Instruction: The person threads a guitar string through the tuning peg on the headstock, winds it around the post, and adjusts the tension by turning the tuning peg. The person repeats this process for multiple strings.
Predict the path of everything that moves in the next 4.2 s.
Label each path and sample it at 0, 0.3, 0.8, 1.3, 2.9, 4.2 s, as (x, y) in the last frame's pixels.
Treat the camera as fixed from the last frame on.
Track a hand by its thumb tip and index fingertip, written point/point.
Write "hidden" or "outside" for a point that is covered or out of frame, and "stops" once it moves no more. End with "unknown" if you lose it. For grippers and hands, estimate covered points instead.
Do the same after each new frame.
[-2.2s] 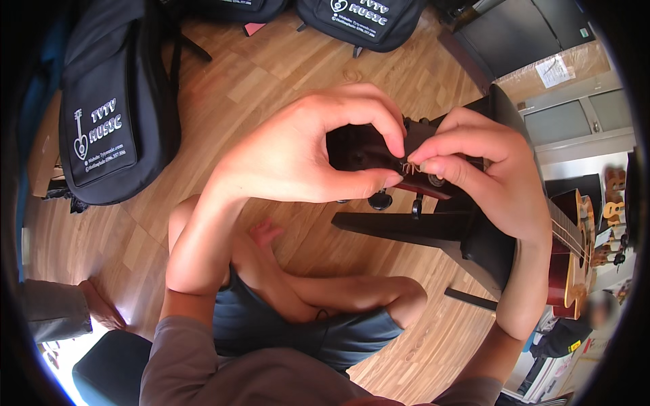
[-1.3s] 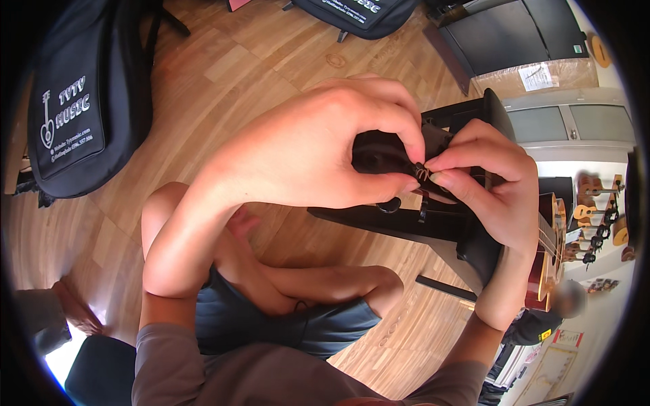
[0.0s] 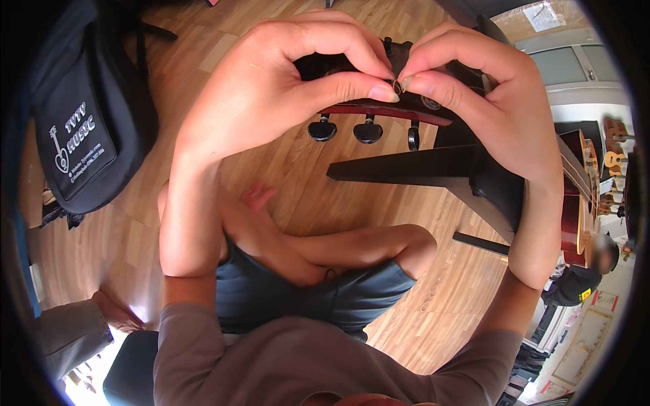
left hand: (373, 95)/(374, 76) (367, 90)/(369, 74) (363, 92)/(375, 74) (374, 104)/(392, 73) (360, 97)/(374, 84) (362, 100)/(369, 86)
right hand: (416, 84)/(413, 76) (413, 80)/(407, 71) (415, 94)/(398, 75) (416, 97)/(409, 80) (413, 103)/(408, 81) (408, 100)/(405, 82)

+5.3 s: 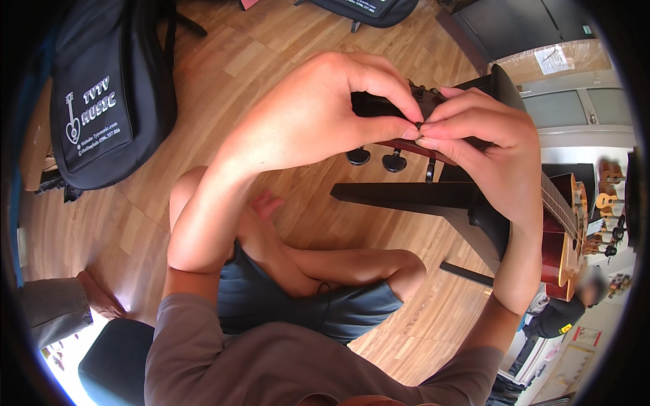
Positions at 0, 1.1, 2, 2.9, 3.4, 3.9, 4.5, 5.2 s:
bronze guitar string: (420, 130) (425, 130) (423, 126) (423, 135) (426, 142) (422, 137) (423, 133) (425, 128)
right hand: (431, 140)/(430, 131) (437, 143)/(435, 119) (435, 128)/(438, 117) (440, 152)/(438, 135) (441, 159)/(439, 139) (437, 155)/(438, 138) (439, 148)/(441, 130) (439, 144)/(440, 125)

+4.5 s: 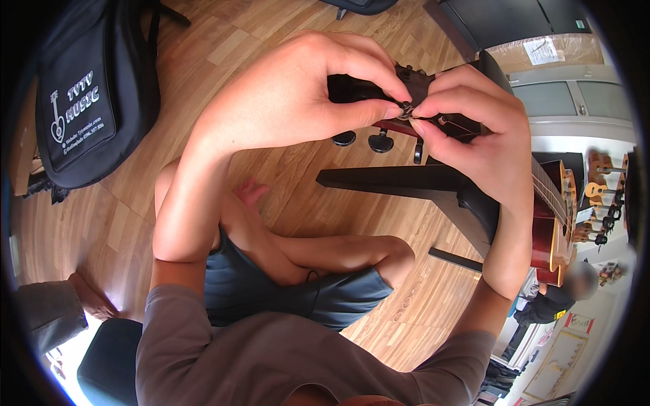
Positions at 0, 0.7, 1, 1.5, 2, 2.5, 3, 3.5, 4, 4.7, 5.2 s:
bronze guitar string: (408, 113) (409, 108) (412, 108) (412, 106) (409, 107) (405, 103) (405, 102) (405, 104) (411, 109) (445, 88) (456, 65)
left hand: (381, 114)/(402, 99) (380, 107)/(395, 96) (381, 105)/(398, 94) (384, 113)/(408, 89) (378, 112)/(401, 90) (369, 105)/(393, 89) (370, 112)/(394, 90) (378, 127)/(399, 98) (382, 99)/(403, 74) (362, 188)/(348, 181) (389, 139)/(363, 170)
right hand: (425, 129)/(426, 110) (425, 125)/(425, 105) (426, 123)/(424, 102) (426, 114)/(423, 94) (429, 114)/(425, 97) (428, 111)/(424, 97) (424, 108)/(422, 93) (424, 110)/(420, 92) (430, 122)/(424, 103) (456, 92)/(454, 79) (458, 76)/(456, 57)

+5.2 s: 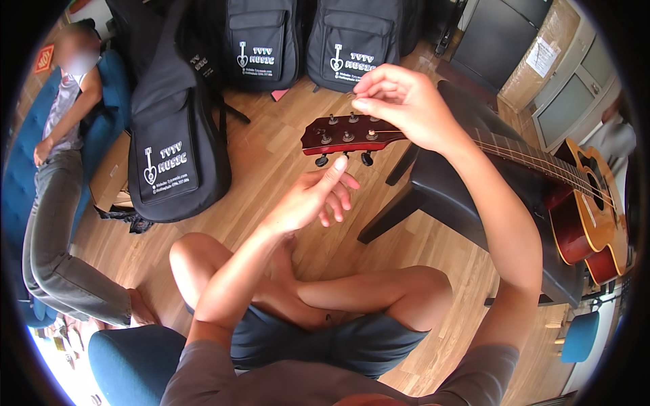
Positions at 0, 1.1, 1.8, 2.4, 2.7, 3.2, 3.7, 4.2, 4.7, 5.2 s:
bronze guitar string: (355, 98) (355, 110) (351, 112) (351, 114) (351, 113) (352, 112) (351, 115) (351, 119) (353, 113) (360, 116)
left hand: (342, 157)/(351, 193) (349, 170)/(364, 179) (349, 169)/(363, 178) (332, 158)/(357, 177) (344, 160)/(349, 173) (329, 160)/(348, 172) (321, 157)/(328, 177) (319, 156)/(332, 178) (382, 166)/(381, 167) (351, 235)/(348, 228)
right hand: (357, 103)/(357, 94) (358, 116)/(359, 104) (357, 117)/(356, 105) (357, 118)/(356, 108) (358, 119)/(357, 106) (358, 116)/(356, 103) (342, 116)/(339, 107) (364, 120)/(356, 111) (355, 117)/(354, 107) (366, 122)/(366, 109)

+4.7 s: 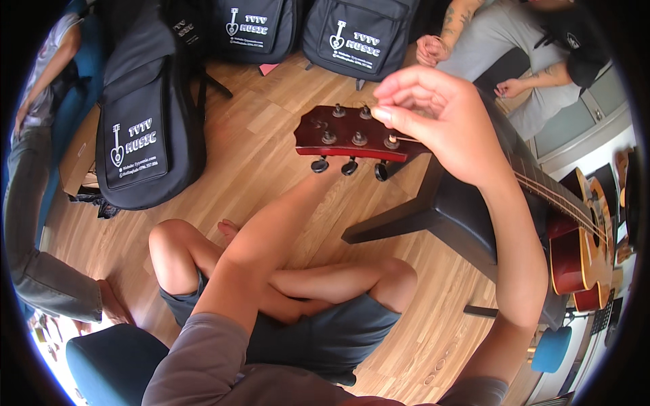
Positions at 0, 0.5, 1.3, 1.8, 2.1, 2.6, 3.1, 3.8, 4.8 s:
bronze guitar string: (373, 106) (379, 110) (386, 116) (370, 109) (368, 109) (365, 110) (361, 121) (358, 127) (360, 130)
left hand: (379, 161)/(376, 161) (344, 247)/(339, 236) (349, 209)/(343, 159) (346, 176)/(333, 171) (358, 188)/(339, 164) (351, 185)/(345, 167) (334, 186)/(356, 169) (337, 182)/(353, 162) (347, 179)/(342, 168)
right hand: (377, 112)/(375, 98) (387, 119)/(388, 102) (395, 126)/(395, 105) (378, 120)/(377, 102) (376, 118)/(375, 102) (375, 117)/(367, 104) (374, 127)/(360, 114) (371, 126)/(359, 117) (368, 125)/(364, 120)

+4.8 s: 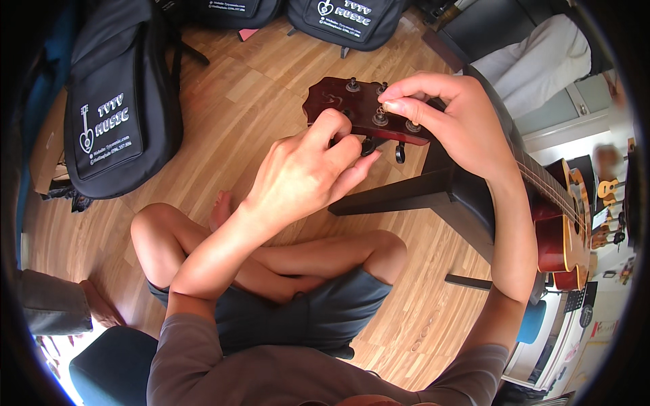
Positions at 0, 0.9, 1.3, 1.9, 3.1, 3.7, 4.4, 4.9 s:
left hand: (360, 157)/(358, 146) (362, 159)/(378, 147) (356, 160)/(364, 145) (357, 159)/(360, 144) (350, 160)/(363, 144) (357, 161)/(369, 145) (347, 146)/(370, 116) (351, 146)/(376, 119)

